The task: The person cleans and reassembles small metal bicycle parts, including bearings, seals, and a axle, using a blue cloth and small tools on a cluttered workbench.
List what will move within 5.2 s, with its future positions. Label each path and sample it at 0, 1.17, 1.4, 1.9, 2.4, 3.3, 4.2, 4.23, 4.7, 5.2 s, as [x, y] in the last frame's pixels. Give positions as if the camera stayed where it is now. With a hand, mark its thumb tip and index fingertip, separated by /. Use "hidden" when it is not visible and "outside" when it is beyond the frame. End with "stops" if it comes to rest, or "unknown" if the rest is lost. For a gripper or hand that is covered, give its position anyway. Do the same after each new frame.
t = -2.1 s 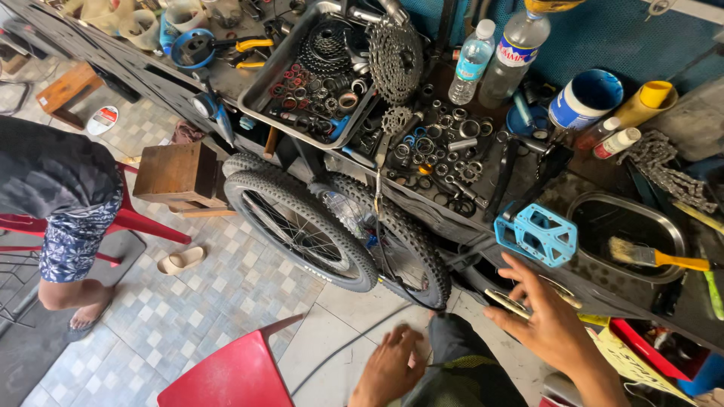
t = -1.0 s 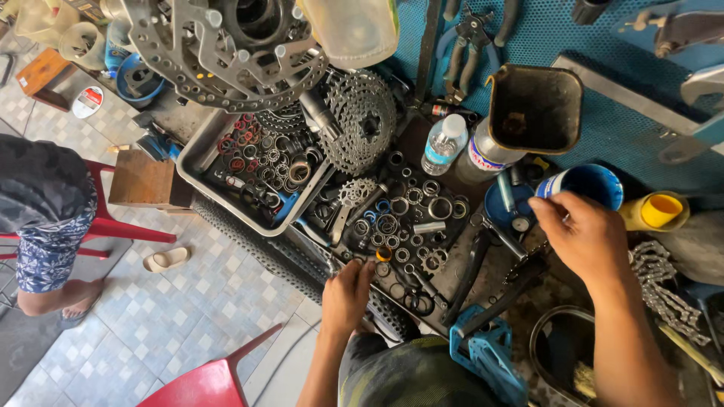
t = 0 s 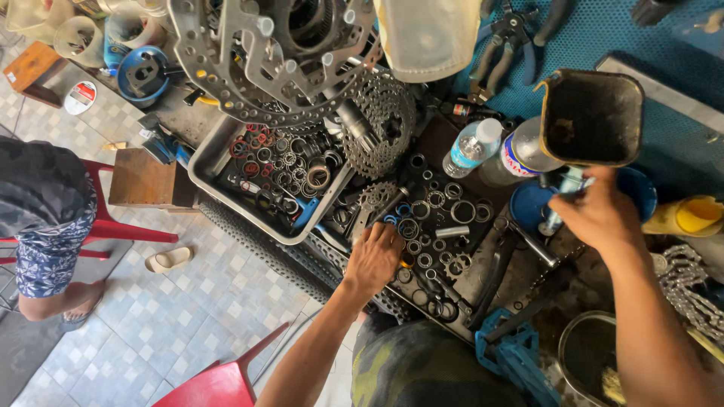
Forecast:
grease syringe with pale green plunger: [562, 201] hidden hidden [542, 177] [570, 184] [549, 184] [532, 160] [520, 164] [437, 190] [434, 187]
small steel cartridge bearing: hidden [386, 212] [391, 216] [417, 205] [466, 211] [471, 219] [371, 230] [365, 231] [361, 241] [383, 232]
blue bearing seal: [403, 209] [403, 209] [403, 209] [403, 209] [403, 209] [403, 209] [403, 209] [403, 209] [403, 209] [419, 208]
left hand: [392, 247]/[396, 235] [376, 213]/[382, 217] [379, 214]/[388, 215] [404, 212]/[414, 209] [451, 221]/[456, 211] [455, 223]/[463, 219] [358, 237]/[369, 232] [352, 239]/[363, 234] [351, 250]/[356, 245] [376, 241]/[380, 236]
right hand: [556, 202]/[591, 173] [425, 245]/[431, 234] [425, 239]/[424, 228] [600, 155]/[538, 152] [650, 161]/[605, 158] [606, 169]/[563, 179] [500, 169]/[492, 145] [488, 173]/[482, 152] [427, 192]/[424, 185] [413, 192]/[418, 188]

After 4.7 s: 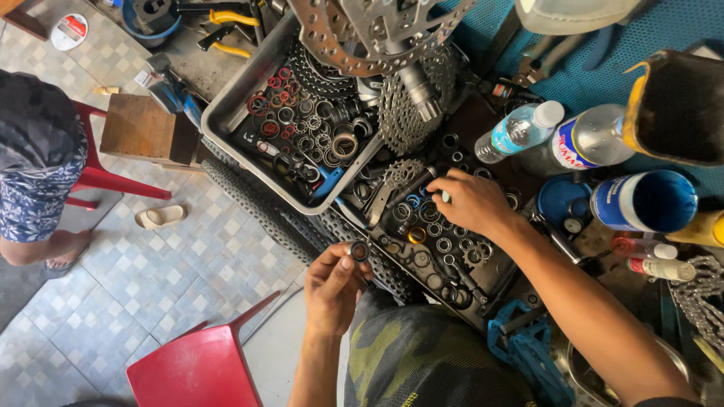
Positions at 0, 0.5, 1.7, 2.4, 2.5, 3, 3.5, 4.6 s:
grease syringe with pale green plunger: [446, 197] [443, 195] [468, 237] [514, 229] [522, 228] [569, 221] [576, 268] [568, 289]
small steel cartridge bearing: [359, 251] [383, 242] [421, 242] [429, 234] [432, 233] [430, 231] [465, 252] [470, 262]
blue bearing seal: [414, 201] [416, 202] [436, 243] hidden hidden hidden hidden hidden
left hand: [346, 260]/[353, 254] [374, 251]/[379, 245] [419, 244]/[421, 244] [415, 234]/[423, 236] [418, 230]/[426, 235] [421, 236]/[428, 239] [452, 260]/[461, 253] [452, 266]/[461, 260]
right hand: [435, 199]/[433, 190] [421, 198]/[426, 194] [434, 244]/[440, 241] [448, 245]/[449, 236] [454, 241]/[447, 234] [612, 192]/[576, 176] [652, 247]/[604, 233] [632, 278]/[595, 265]

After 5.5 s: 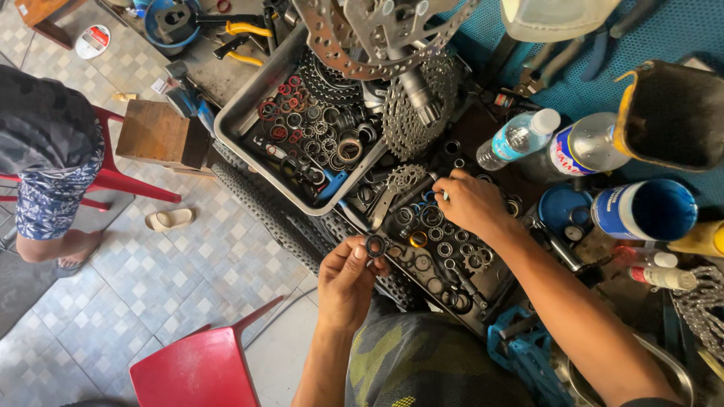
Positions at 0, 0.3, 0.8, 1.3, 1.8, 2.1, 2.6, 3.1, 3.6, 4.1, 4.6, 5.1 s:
grease syringe with pale green plunger: [445, 196] [440, 192] [483, 201] [484, 218] [480, 228] [505, 209] [540, 205] [511, 217] [438, 243] [509, 213] [515, 213] [520, 214]
small steel cartridge bearing: [374, 245] [380, 244] [409, 233] [435, 230] [438, 231] [469, 205] [458, 211] [398, 216] [415, 228] [421, 231] [428, 233] [428, 233]
gold metal ring cap: [417, 239] [417, 239] [417, 239] [417, 239] [417, 239] [417, 239] [417, 239] [417, 239] [428, 236] [492, 202] stops
blue bearing seal: [429, 196] [432, 200] [437, 210] [438, 225] [437, 227] [468, 201] [455, 210] [396, 215] hidden hidden hidden hidden
left hand: [357, 249]/[369, 249] [364, 248]/[372, 247] [399, 240]/[406, 235] [429, 235]/[434, 229] [431, 234]/[430, 237] [457, 210]/[459, 206] [436, 194]/[446, 205] [380, 199]/[391, 211] [414, 236]/[412, 229] [409, 245]/[419, 238] [400, 213]/[405, 206] [431, 237]/[440, 234]
right hand: [436, 197]/[438, 190] [432, 198]/[440, 191] [452, 210]/[452, 209] [450, 231]/[456, 226] [450, 240]/[450, 232] [474, 224]/[478, 216] [505, 209]/[497, 206] [479, 222]/[480, 213] [429, 244]/[434, 241] [501, 215]/[502, 207] [503, 216]/[502, 208] [505, 215]/[512, 197]

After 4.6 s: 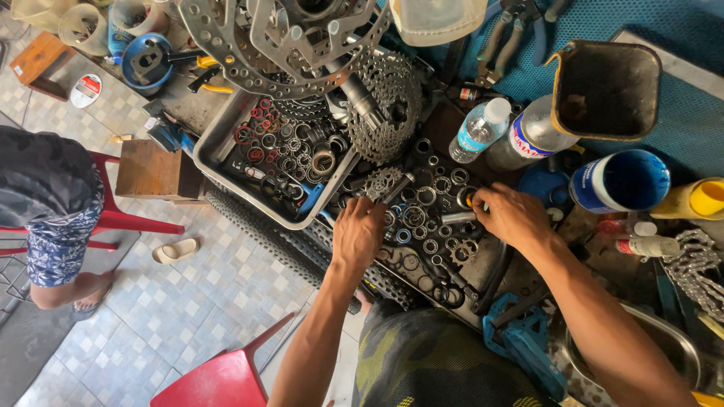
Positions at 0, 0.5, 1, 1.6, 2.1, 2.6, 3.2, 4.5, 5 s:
grease syringe with pale green plunger: [488, 205] [493, 205] [510, 200] [515, 244] [518, 245] [508, 264] [486, 231] hidden hidden
small steel cartridge bearing: hidden hidden hidden [440, 242] [452, 253] [450, 248] [442, 286] [391, 247] [397, 246]
blue bearing seal: hidden hidden hidden [394, 211] [394, 211] [394, 211] [394, 211] [391, 244] [397, 244]
left hand: [378, 219]/[382, 212] [413, 238]/[422, 234] [422, 224]/[422, 226] [425, 246]/[436, 245] [435, 255]/[449, 256] [432, 251]/[445, 251] [427, 289]/[437, 285] [380, 252]/[390, 248] [394, 255]/[398, 250]
right hand: [479, 209]/[477, 201] [478, 208]/[483, 190] [481, 191]/[474, 179] [564, 219]/[531, 198] [563, 219]/[538, 208] [539, 239]/[527, 247] [506, 202]/[471, 210] [407, 257]/[404, 249] [416, 269]/[408, 255]

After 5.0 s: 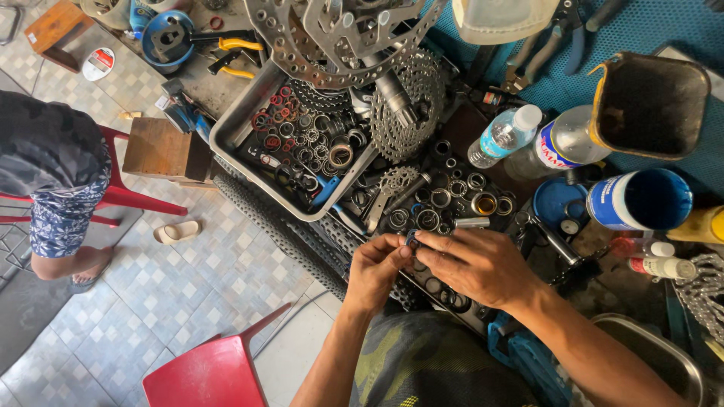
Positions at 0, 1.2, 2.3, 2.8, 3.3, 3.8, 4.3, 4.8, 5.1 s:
grease syringe with pale green plunger: hidden [481, 294] [542, 265] [544, 259] [552, 259] [585, 269] [548, 288] [546, 286] [535, 290]
small steel cartridge bearing: [412, 241] [450, 289] [428, 297] [424, 305] [422, 308] [451, 289] [465, 275] [468, 283] [476, 293]
left hand: [406, 249]/[410, 245] [446, 297]/[447, 288] [417, 287]/[429, 296] [419, 286]/[432, 295] [417, 283]/[433, 298] [445, 300]/[446, 291] [450, 282]/[456, 276] [454, 287]/[463, 284] [462, 292]/[471, 289]
right hand: [430, 265]/[424, 251] [457, 301]/[464, 292] [518, 255]/[518, 231] [556, 259]/[538, 222] [580, 252]/[555, 224] [655, 251]/[606, 235] [596, 275]/[563, 253] [574, 268]/[568, 266] [567, 279]/[561, 280]

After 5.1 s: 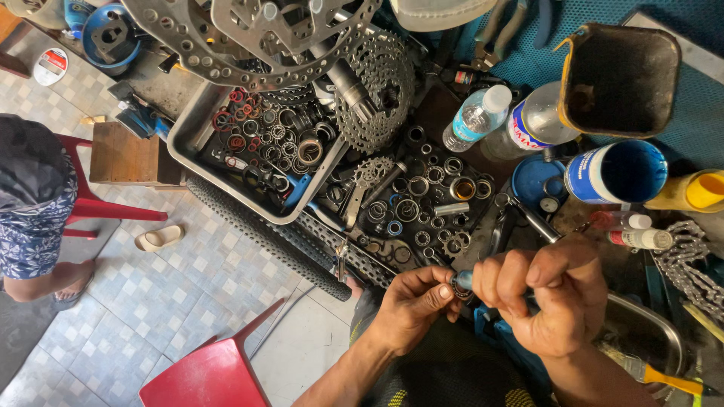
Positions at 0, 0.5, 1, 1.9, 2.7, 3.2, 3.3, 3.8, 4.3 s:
grease syringe with pale green plunger: [515, 288] [511, 277] hidden hidden [456, 222] [446, 243] [448, 240] [438, 261] [437, 274]
small steel cartridge bearing: [460, 287] [450, 290] [407, 285] [403, 285] [402, 258] [406, 251] [405, 250] [406, 265] [407, 273]
blue bearing seal: [396, 201] [396, 201] hidden hidden [419, 237] [404, 247] [405, 245] [405, 263] [407, 271]
left hand: [446, 287]/[455, 283] [435, 292]/[445, 288] [395, 292]/[402, 288] [393, 289]/[397, 287] [395, 265]/[399, 261] [401, 257]/[406, 251] [401, 257]/[405, 251] [399, 264]/[399, 272] [398, 283]/[405, 275]
right hand: [548, 274]/[541, 277] [545, 248]/[529, 242] [396, 206]/[393, 197] [404, 207]/[404, 200] [428, 236]/[425, 230] [417, 250]/[417, 240] [416, 250]/[415, 239] [414, 270]/[418, 262] [414, 285]/[418, 281]

